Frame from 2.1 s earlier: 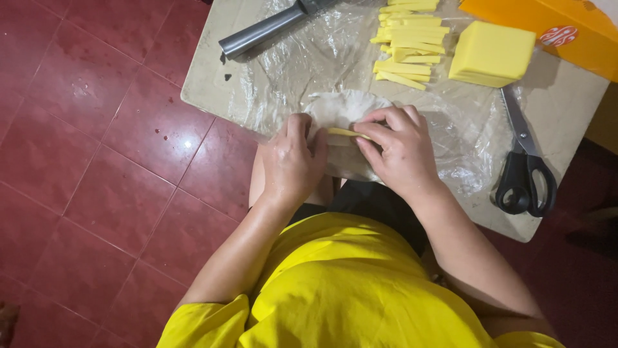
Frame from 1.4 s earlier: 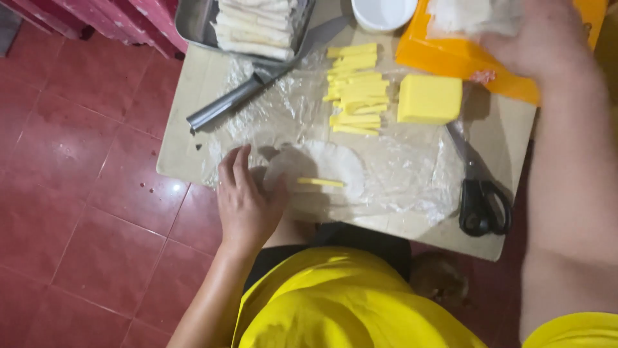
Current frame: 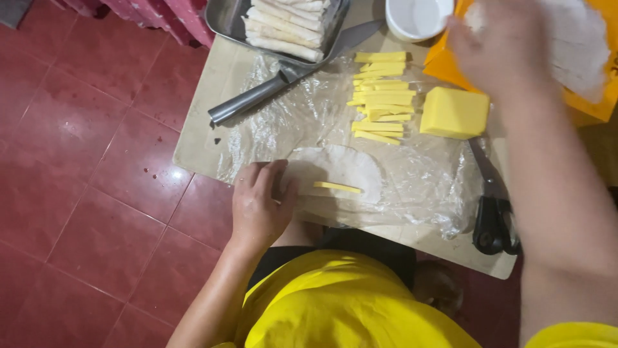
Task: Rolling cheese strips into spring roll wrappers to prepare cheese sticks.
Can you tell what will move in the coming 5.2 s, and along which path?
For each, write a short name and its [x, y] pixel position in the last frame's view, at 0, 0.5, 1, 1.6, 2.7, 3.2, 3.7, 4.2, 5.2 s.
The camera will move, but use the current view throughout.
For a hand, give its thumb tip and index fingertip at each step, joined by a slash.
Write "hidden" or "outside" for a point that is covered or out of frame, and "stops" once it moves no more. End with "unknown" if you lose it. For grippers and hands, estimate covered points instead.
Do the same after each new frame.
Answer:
yellow cheese strip: [337, 187] [344, 190] [299, 134] [279, 128] stops
white spring roll wrapper: [333, 178] [333, 178] [333, 178] [335, 185] [348, 176] [353, 177] [350, 181] stops
left hand: [290, 179]/[282, 163] [333, 189]/[333, 188] [293, 144]/[293, 143] [293, 197]/[296, 189] [317, 212]/[316, 192] [317, 209]/[316, 189] [311, 212]/[314, 189] stops
right hand: [451, 18]/outside [381, 30]/[412, 39] unknown

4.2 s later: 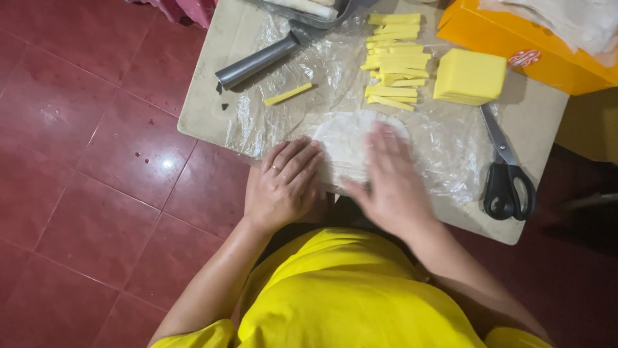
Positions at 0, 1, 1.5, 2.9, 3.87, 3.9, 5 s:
yellow cheese strip: [288, 94] [288, 94] [288, 94] [369, 159] [358, 155] [358, 154] [366, 147]
white spring roll wrapper: [360, 145] [363, 149] [422, 153] [379, 149] [372, 148] [372, 148] [372, 139]
left hand: [320, 179]/[325, 157] [322, 182]/[327, 157] [319, 174]/[322, 159] [356, 164]/[360, 156] [331, 164]/[339, 154] [331, 162]/[338, 154] [359, 144]/[361, 138]
right hand: [335, 187]/[362, 137] [354, 209]/[380, 159] [346, 206]/[374, 147] [396, 184]/[398, 164] [378, 168]/[375, 156] [377, 168]/[375, 156] [385, 147]/[380, 139]

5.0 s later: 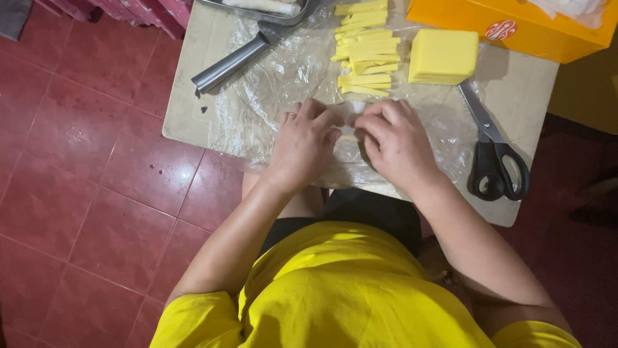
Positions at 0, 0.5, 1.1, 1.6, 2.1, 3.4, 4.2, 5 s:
yellow cheese strip: [348, 136] [333, 139] hidden hidden hidden hidden hidden hidden
left hand: [338, 134]/[339, 128] [321, 143]/[331, 136] [311, 145]/[307, 137] [308, 141]/[308, 141] [333, 139]/[323, 126] [329, 154]/[344, 147] [326, 152]/[342, 147] [333, 142]/[333, 142]
right hand: [364, 134]/[358, 126] [353, 153]/[343, 138] [335, 168]/[326, 137] [341, 167]/[326, 136] [341, 164]/[336, 140] [384, 134]/[390, 123] [374, 145]/[367, 134] [370, 133]/[364, 131]

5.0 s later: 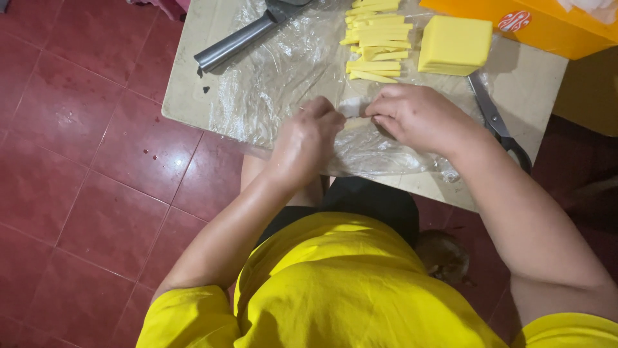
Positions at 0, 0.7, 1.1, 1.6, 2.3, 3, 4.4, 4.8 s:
left hand: [339, 130]/[339, 130] [333, 128]/[336, 131] [341, 136]/[343, 115] [344, 135]/[347, 123] [348, 140]/[348, 111] [341, 144]/[347, 139] [337, 128]/[336, 131] [335, 125]/[335, 129]
right hand: [378, 122]/[372, 120] [376, 115]/[370, 117] [380, 119]/[371, 112] [384, 123]/[377, 118] [377, 133]/[375, 116] [376, 134]/[374, 133] [380, 125]/[375, 129] [373, 117]/[372, 125]

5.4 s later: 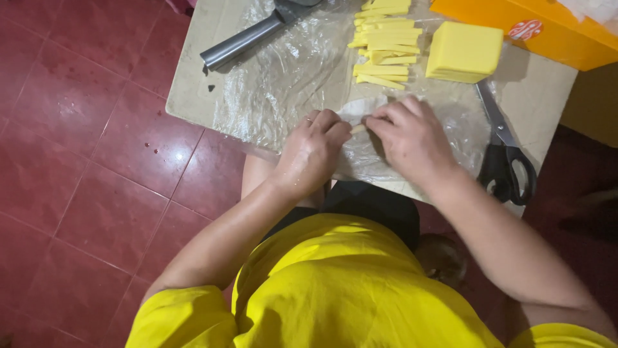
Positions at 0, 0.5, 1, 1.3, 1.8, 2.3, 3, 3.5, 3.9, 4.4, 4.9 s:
white spring roll wrapper: [359, 122] [358, 123] [362, 124] [362, 125] [360, 124] [358, 123] [352, 121] [340, 120] [339, 119] [338, 118] hidden
left hand: [341, 135]/[345, 136] [339, 141]/[335, 102] [424, 1]/outside [435, 19]/outside [367, 188]/[359, 119] [360, 148]/[355, 140] [347, 141]/[336, 142] [341, 139]/[333, 137] [335, 133]/[329, 136] [337, 130]/[325, 133] [335, 127]/[327, 117]
right hand: [375, 125]/[368, 124] [340, 170]/[354, 126] [339, 180]/[355, 128] [339, 185]/[356, 127] [339, 188]/[350, 137] [338, 191]/[350, 141] [342, 194]/[350, 123] [333, 189]/[336, 110] [345, 189]/[336, 107] [345, 196]/[344, 115] [345, 176]/[331, 96]

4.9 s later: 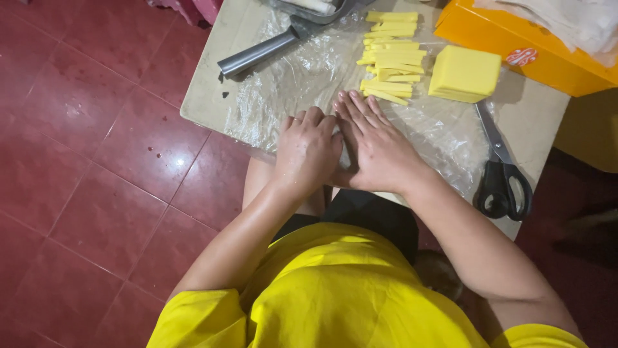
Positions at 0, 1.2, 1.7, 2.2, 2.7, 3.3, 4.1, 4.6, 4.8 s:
white spring roll wrapper: hidden [395, 134] [404, 138] [414, 136] [397, 132] [386, 78] outside stops
left hand: [341, 136]/[334, 126] [378, 145]/[380, 130] [378, 142]/[377, 129] [388, 146]/[389, 136] [381, 143]/[379, 129] [346, 84]/[354, 76] outside [461, 96]/[473, 62] [531, 25]/outside
right hand: [349, 184]/[339, 106] [396, 136]/[398, 125] [384, 143]/[391, 131] [393, 141]/[403, 128] [415, 135]/[435, 97] [379, 136]/[409, 82] [361, 154]/[367, 118] [398, 175]/[400, 165] [398, 180]/[400, 169]

